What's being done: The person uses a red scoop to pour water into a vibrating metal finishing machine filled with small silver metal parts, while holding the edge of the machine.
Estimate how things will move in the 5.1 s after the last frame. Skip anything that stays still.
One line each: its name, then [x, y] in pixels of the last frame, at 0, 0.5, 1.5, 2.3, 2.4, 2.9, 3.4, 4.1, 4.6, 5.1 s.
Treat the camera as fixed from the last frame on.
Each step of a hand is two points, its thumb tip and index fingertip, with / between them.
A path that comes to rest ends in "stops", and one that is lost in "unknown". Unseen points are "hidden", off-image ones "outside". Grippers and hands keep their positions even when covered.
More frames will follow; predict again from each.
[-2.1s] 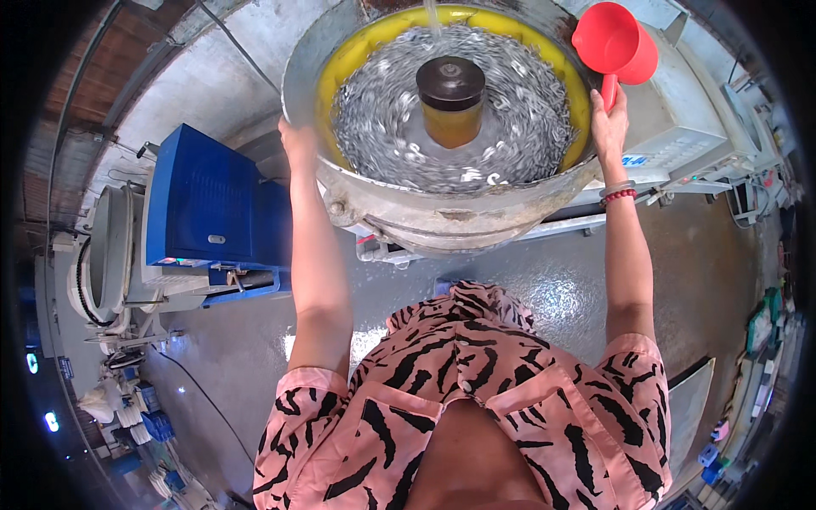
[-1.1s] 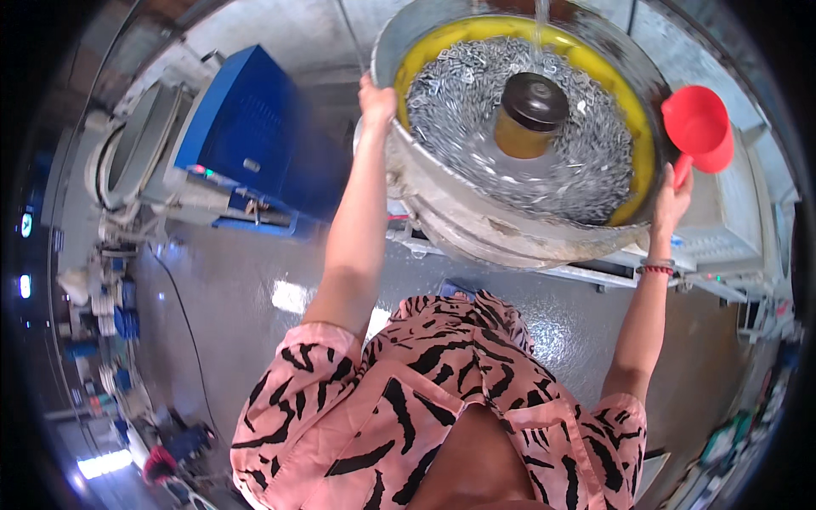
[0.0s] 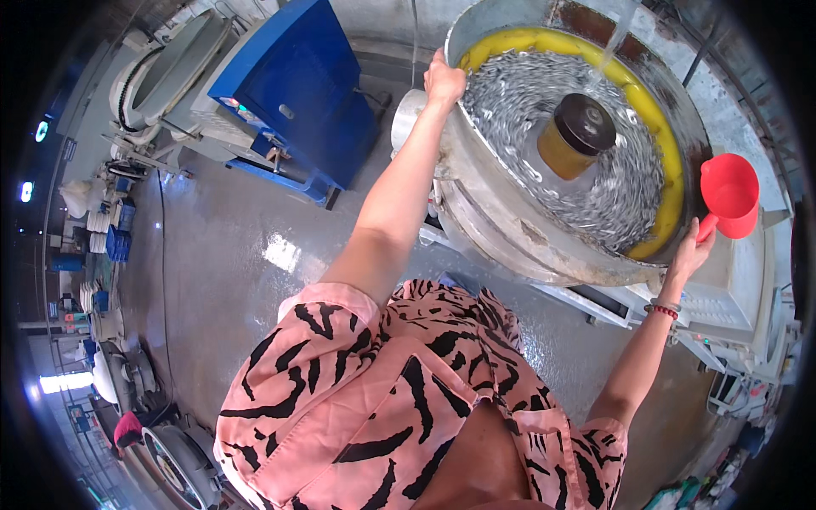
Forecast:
red plastic scoop: [729, 195] [728, 194] [725, 189] [726, 190] [725, 189] [726, 191] [726, 191] [729, 191] [736, 203] [740, 214]

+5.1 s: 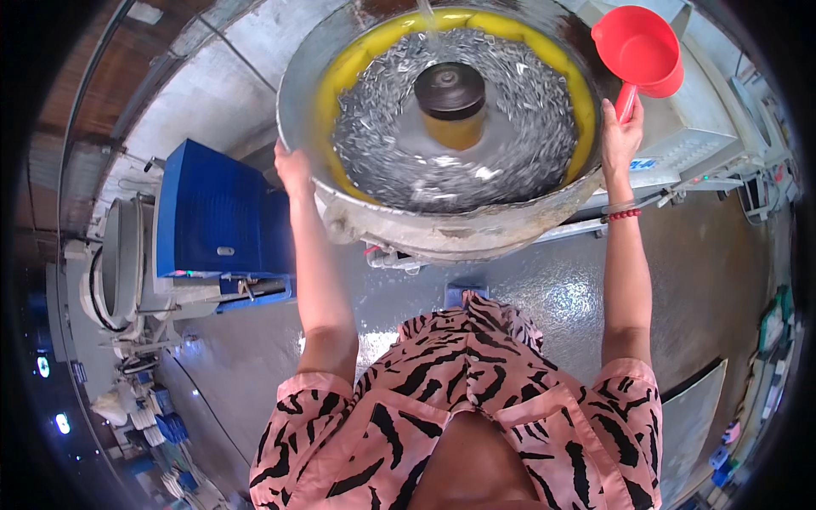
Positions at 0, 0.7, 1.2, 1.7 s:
red plastic scoop: [639, 52] [623, 46] [627, 47] [641, 53]
left hand: [299, 148]/[288, 133] [300, 151]/[283, 136] [308, 148]/[289, 133] [281, 28]/[280, 13]

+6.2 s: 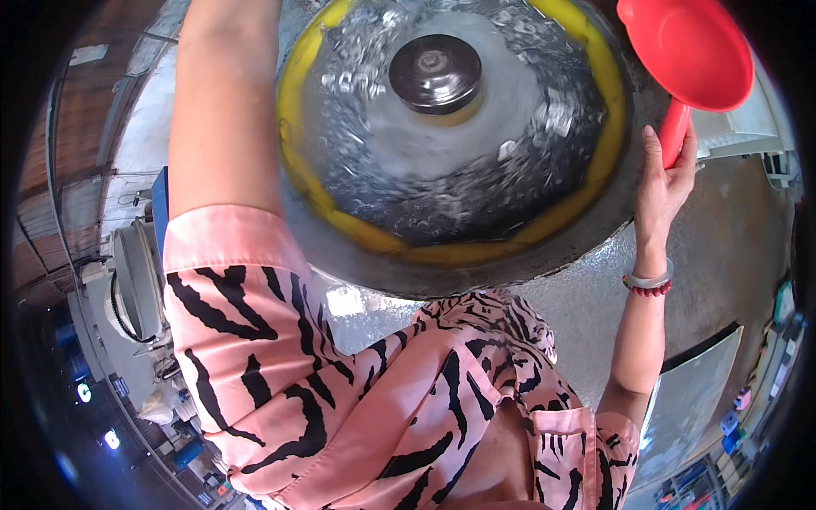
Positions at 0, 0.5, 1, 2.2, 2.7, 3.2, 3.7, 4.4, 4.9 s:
red plastic scoop: [690, 54] [687, 45] [687, 42] [697, 47] [689, 42] [680, 38] [674, 34] stops
right hand: [648, 125]/[673, 113] [649, 124]/[673, 112] [652, 126]/[681, 110] [652, 111]/[684, 95] [649, 120]/[680, 104] [644, 125]/[678, 107] [643, 123]/[673, 104] unknown

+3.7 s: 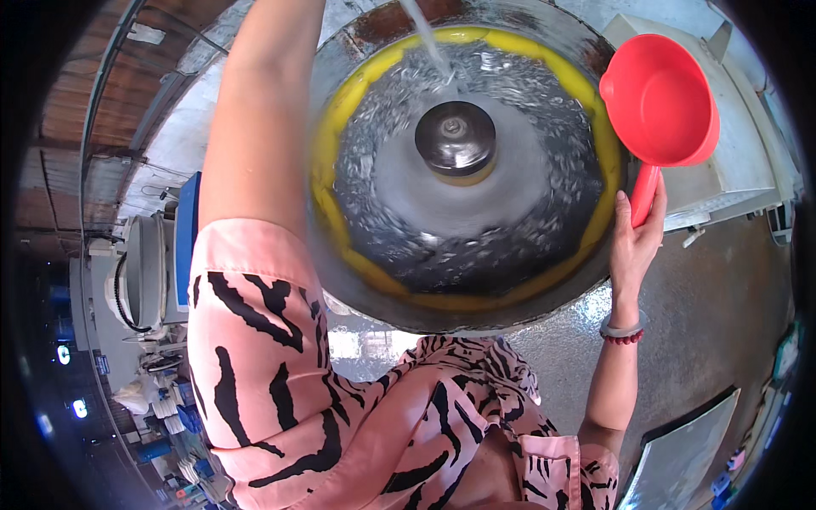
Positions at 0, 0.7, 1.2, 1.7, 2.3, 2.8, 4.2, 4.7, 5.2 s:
red plastic scoop: [660, 103] [659, 101] [658, 99] [696, 122] [350, 388] [219, 369] [129, 361] [107, 327] [109, 320]

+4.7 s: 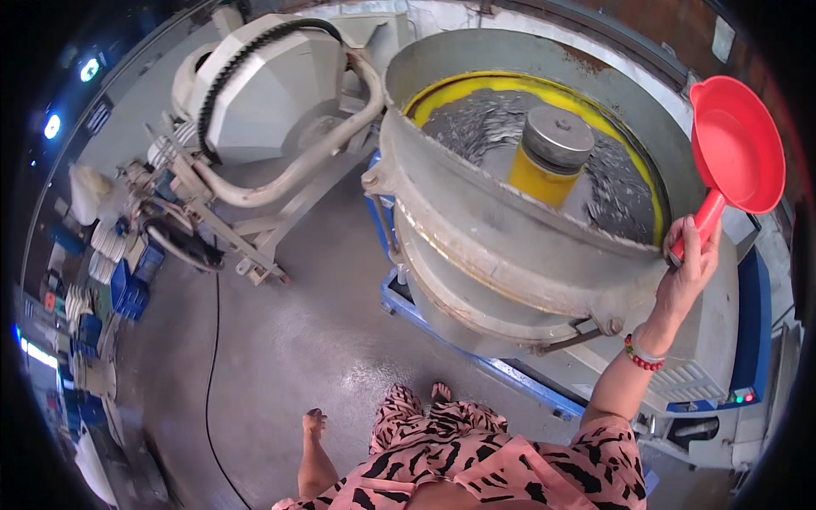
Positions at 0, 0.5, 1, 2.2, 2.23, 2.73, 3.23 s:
red plastic scoop: [736, 147] [696, 119] [736, 168] [687, 197] [711, 160] outside [264, 491]
left hand: [318, 411]/[322, 411] [362, 256]/[365, 260] [398, 262]/[394, 264] [387, 284]/[381, 290] [387, 285]/[381, 290] [408, 333]/[403, 331] [471, 431]/[467, 427]
right hand: [694, 216]/[699, 202] [674, 196]/[681, 193] [718, 226]/[724, 227] [661, 193]/[670, 208] [657, 189]/[674, 202] outside [273, 497]/[282, 496]

